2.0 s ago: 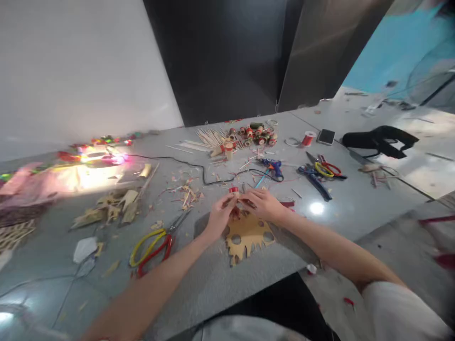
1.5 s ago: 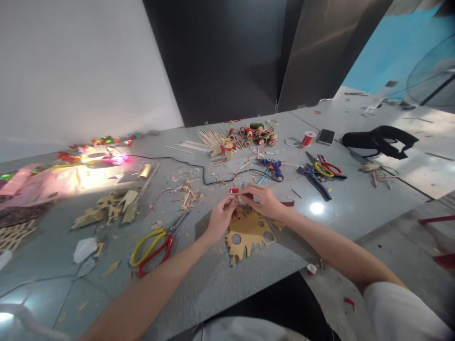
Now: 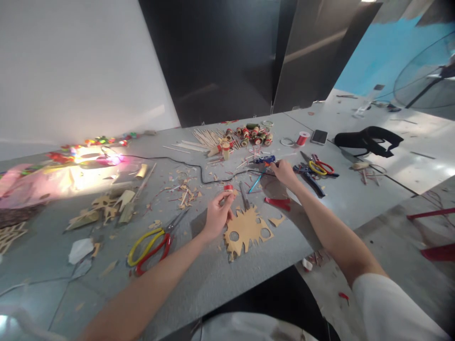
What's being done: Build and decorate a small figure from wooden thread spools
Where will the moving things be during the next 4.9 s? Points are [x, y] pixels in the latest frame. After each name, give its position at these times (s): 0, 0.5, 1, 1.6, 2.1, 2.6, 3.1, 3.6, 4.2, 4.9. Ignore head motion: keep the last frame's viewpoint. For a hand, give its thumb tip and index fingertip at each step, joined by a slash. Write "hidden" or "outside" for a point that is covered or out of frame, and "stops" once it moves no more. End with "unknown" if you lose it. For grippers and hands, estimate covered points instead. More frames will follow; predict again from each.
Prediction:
small wooden spool figure with red top: [229, 191] [220, 188] [222, 189] stops
blue hot glue gun: [267, 161] [267, 151] [252, 165] [249, 169] [248, 169] [248, 170] [248, 170] [249, 168] [249, 169] [257, 165]
left hand: [234, 195]/[235, 195] [224, 191]/[225, 190] [225, 191]/[227, 192] stops
right hand: [272, 163]/[274, 167] [270, 158]/[271, 156] [253, 176]/[257, 164] [252, 179]/[253, 167] [252, 179]/[252, 168] [252, 180]/[252, 169] [253, 179]/[252, 168] [254, 178]/[253, 167] [254, 179]/[252, 168] [258, 171]/[262, 168]

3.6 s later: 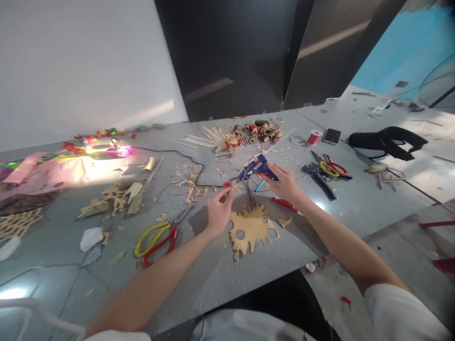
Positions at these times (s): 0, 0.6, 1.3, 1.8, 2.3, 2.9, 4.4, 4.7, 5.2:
small wooden spool figure with red top: [230, 187] [228, 187] [232, 185] [235, 186] [237, 188] [250, 191] [235, 191] stops
blue hot glue gun: [257, 166] [257, 167] [265, 164] [269, 170] stops
left hand: [234, 189]/[235, 191] [233, 188]/[234, 190] [234, 189]/[237, 191] [236, 189]/[239, 190] [240, 192]/[243, 193] [250, 201]/[250, 196] [246, 197]/[237, 183] stops
right hand: [262, 177]/[261, 165] [262, 177]/[261, 166] [266, 169]/[270, 166] [245, 189]/[242, 189] [245, 193]/[244, 194] [257, 183]/[259, 187] [248, 199]/[248, 201] stops

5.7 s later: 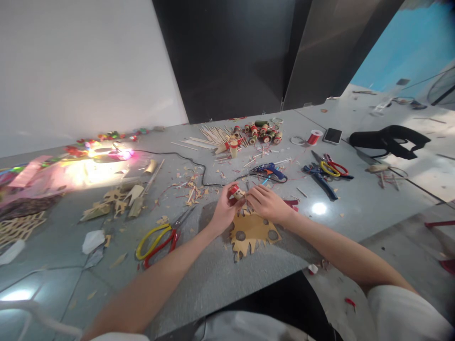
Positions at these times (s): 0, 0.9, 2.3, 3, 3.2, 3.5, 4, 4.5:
right hand: [248, 200]/[247, 203] [248, 201]/[246, 202] [245, 194]/[243, 193] stops

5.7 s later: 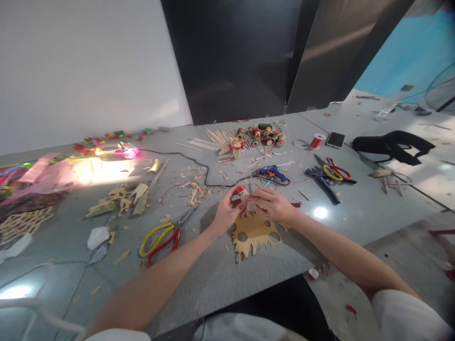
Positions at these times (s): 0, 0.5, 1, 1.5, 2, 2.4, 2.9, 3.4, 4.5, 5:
small wooden spool figure with red top: [241, 192] [240, 192] [239, 192] [229, 187] [232, 185] [245, 188] [246, 191] [245, 192] [242, 191] [238, 187]
blue hot glue gun: [272, 173] [272, 173] [272, 173] [272, 173] [272, 173] [272, 173] [272, 173] [272, 173] [269, 171] [276, 158]
left hand: [248, 201]/[243, 186] [247, 200]/[242, 185] [247, 199]/[241, 184] [238, 192]/[227, 180] [238, 192]/[233, 193] [244, 195]/[244, 195] [245, 195]/[246, 196] [246, 197]/[245, 198] [242, 192]/[242, 193] [237, 190]/[238, 191]
right hand: [253, 204]/[242, 200] [253, 203]/[242, 199] [253, 202]/[243, 197] [247, 210]/[248, 211] [248, 197]/[247, 200] [251, 187]/[253, 193] [249, 195]/[246, 196] [249, 196]/[248, 190] [270, 173]/[276, 172] [271, 166]/[279, 164]

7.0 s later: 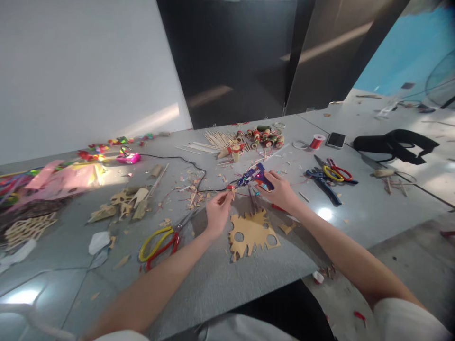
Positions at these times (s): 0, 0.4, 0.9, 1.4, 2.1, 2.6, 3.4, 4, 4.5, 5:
blue hot glue gun: [255, 175] [254, 176] [254, 176] [254, 175] [254, 176] [254, 176] [254, 176] [255, 176] [255, 175] [266, 170]
right hand: [257, 186]/[258, 173] [257, 185]/[257, 174] [259, 185]/[256, 175] [259, 184]/[257, 175] [260, 184]/[257, 174] [260, 185]/[257, 175] [261, 184]/[257, 175] [262, 184]/[258, 174] [263, 183]/[259, 174] [266, 178]/[270, 173]

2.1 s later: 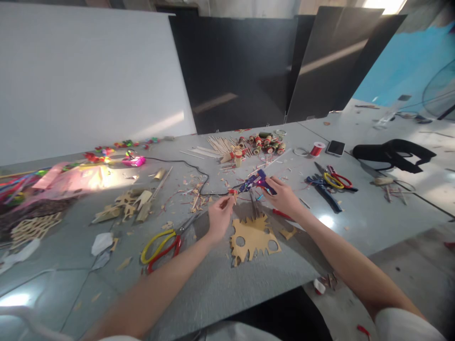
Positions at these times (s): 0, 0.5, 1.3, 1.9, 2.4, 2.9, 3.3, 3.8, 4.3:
small wooden spool figure with red top: [232, 193] [233, 195] [233, 195] [232, 195] [232, 194] [234, 193] [238, 195] [243, 196] [245, 197]
blue hot glue gun: [257, 181] [256, 181] [256, 181] [257, 181] [257, 180] [267, 176] [267, 181] [271, 182] [271, 182]
left hand: [235, 196]/[235, 201] [235, 197]/[235, 200] [237, 197]/[236, 200] [235, 196]/[235, 200] [233, 196]/[234, 199] [234, 196]/[235, 199] [238, 197]/[238, 199] [242, 200]/[242, 202] [243, 201]/[244, 204]
right hand: [262, 190]/[259, 180] [262, 190]/[259, 180] [263, 189]/[259, 180] [264, 189]/[260, 180] [264, 188]/[261, 180] [268, 183]/[271, 178] [261, 186]/[259, 182] [251, 203]/[247, 200] [249, 205]/[244, 200]

